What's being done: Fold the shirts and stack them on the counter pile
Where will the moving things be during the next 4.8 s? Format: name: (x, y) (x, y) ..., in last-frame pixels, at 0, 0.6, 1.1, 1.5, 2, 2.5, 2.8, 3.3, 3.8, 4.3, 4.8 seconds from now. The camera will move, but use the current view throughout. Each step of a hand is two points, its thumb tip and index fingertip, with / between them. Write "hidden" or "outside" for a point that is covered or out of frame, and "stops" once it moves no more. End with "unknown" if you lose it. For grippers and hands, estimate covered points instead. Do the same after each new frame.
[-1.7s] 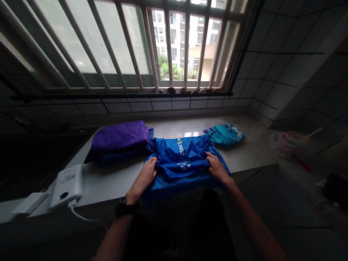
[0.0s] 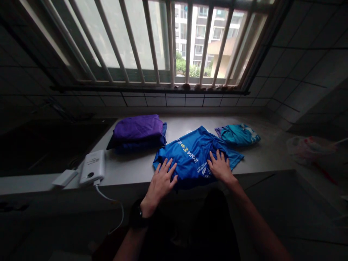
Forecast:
royal blue printed T-shirt: (193, 157) (192, 154) (193, 155) (190, 163) (193, 148) (188, 159) (187, 160) (196, 155) (196, 156) (167, 141) (140, 127)
left hand: (175, 175)/(177, 165) (179, 180)/(179, 165) (164, 180)/(177, 170) (157, 185)/(169, 179) (180, 148)/(179, 139) (186, 179)/(181, 165) (170, 184)/(182, 172) (181, 145)/(183, 135) (186, 154)/(184, 146) unknown
right hand: (207, 161)/(209, 153) (202, 145)/(199, 140) (194, 183)/(192, 169) (214, 184)/(204, 181) (201, 154)/(199, 145) (204, 156)/(197, 149) (202, 186)/(190, 172) (208, 153)/(206, 146) (205, 154)/(208, 145) (206, 154)/(208, 147) (206, 156)/(206, 150)

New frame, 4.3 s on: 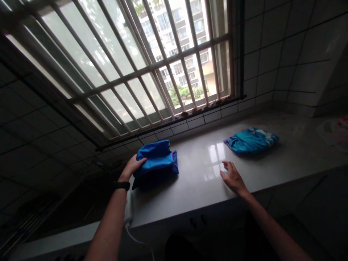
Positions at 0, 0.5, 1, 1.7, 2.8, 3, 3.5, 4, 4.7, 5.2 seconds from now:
royal blue printed T-shirt: (178, 168) (154, 161) (153, 163) (151, 169) stops
teal T-shirt: (253, 141) (253, 141) (253, 141) (253, 141) (253, 141) (254, 141) (244, 128) (218, 135) (208, 171) (208, 171)
right hand: (221, 171)/(221, 163) (223, 173)/(221, 166) (223, 171)/(220, 165) (222, 172)/(218, 168) (220, 169)/(218, 168) (238, 149)/(235, 146) (251, 114)/(249, 116) (219, 90)/(214, 87) (216, 165)/(210, 160) (227, 155)/(222, 150)

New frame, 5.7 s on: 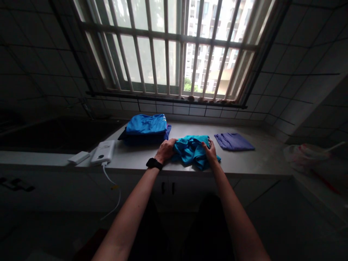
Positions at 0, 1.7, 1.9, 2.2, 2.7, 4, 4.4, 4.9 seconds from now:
left hand: (176, 146)/(179, 142) (177, 147)/(177, 148) (171, 142)/(174, 139) (166, 142)/(168, 133) (177, 146)/(180, 146) (163, 137)/(159, 131) (179, 150)/(181, 139) (170, 138)/(170, 138)

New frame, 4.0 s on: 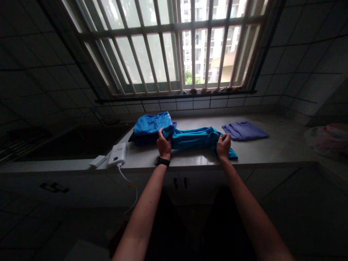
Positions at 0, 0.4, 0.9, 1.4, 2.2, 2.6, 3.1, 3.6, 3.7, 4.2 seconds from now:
teal T-shirt: (196, 140) (202, 141) (198, 139) (201, 142) (201, 141) (201, 142) (202, 143) (200, 143) (200, 143) (198, 166)
left hand: (169, 134)/(165, 128) (186, 145)/(187, 134) (176, 135)/(176, 134) (180, 139)/(182, 142) (182, 140)/(183, 139) (179, 135)/(180, 134) (186, 142)/(184, 135) (188, 146)/(189, 141) (188, 147)/(189, 142) (190, 151)/(185, 147)
right hand: (221, 136)/(222, 137) (221, 142)/(215, 136) (213, 137)/(212, 136) (227, 137)/(225, 133) (220, 137)/(219, 135) (217, 140)/(217, 136) (213, 136)/(213, 139) (211, 137)/(208, 137) (205, 140)/(208, 139) (196, 136)/(193, 122)

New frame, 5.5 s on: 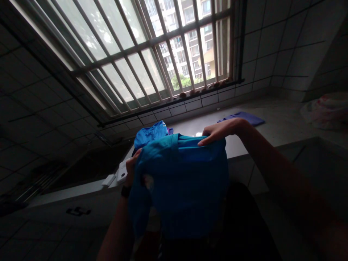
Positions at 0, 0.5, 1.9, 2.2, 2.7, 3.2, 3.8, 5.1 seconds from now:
teal T-shirt: (182, 181) (193, 158) (204, 159) (204, 160) (200, 160) (197, 161) stops
left hand: (146, 149)/(149, 158) (149, 122)/(150, 127) (192, 147)/(190, 140) (191, 146)/(189, 140) (162, 163)/(160, 162) (148, 155)/(148, 150) (188, 149)/(186, 142) (187, 148)/(184, 141)
right hand: (201, 148)/(208, 147) (204, 115)/(207, 114) (205, 139)/(204, 133) (205, 139)/(204, 133) (205, 139)/(206, 135) (205, 139)/(206, 134) (205, 139)/(204, 133) (234, 137)/(234, 135)

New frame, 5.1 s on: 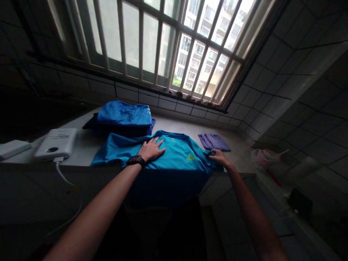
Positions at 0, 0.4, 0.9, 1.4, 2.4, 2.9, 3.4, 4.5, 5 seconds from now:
left hand: (165, 148)/(163, 140) (165, 148)/(163, 140) (165, 148)/(162, 140) (165, 148)/(162, 141) (136, 141)/(129, 144) (106, 157)/(106, 148) unknown
right hand: (209, 155)/(209, 153) (215, 149)/(215, 150) (196, 144)/(191, 145) (190, 149)/(193, 144) (184, 151)/(184, 145) (184, 151)/(184, 145) (184, 151)/(184, 145) (185, 151)/(185, 146) (192, 150)/(189, 148)

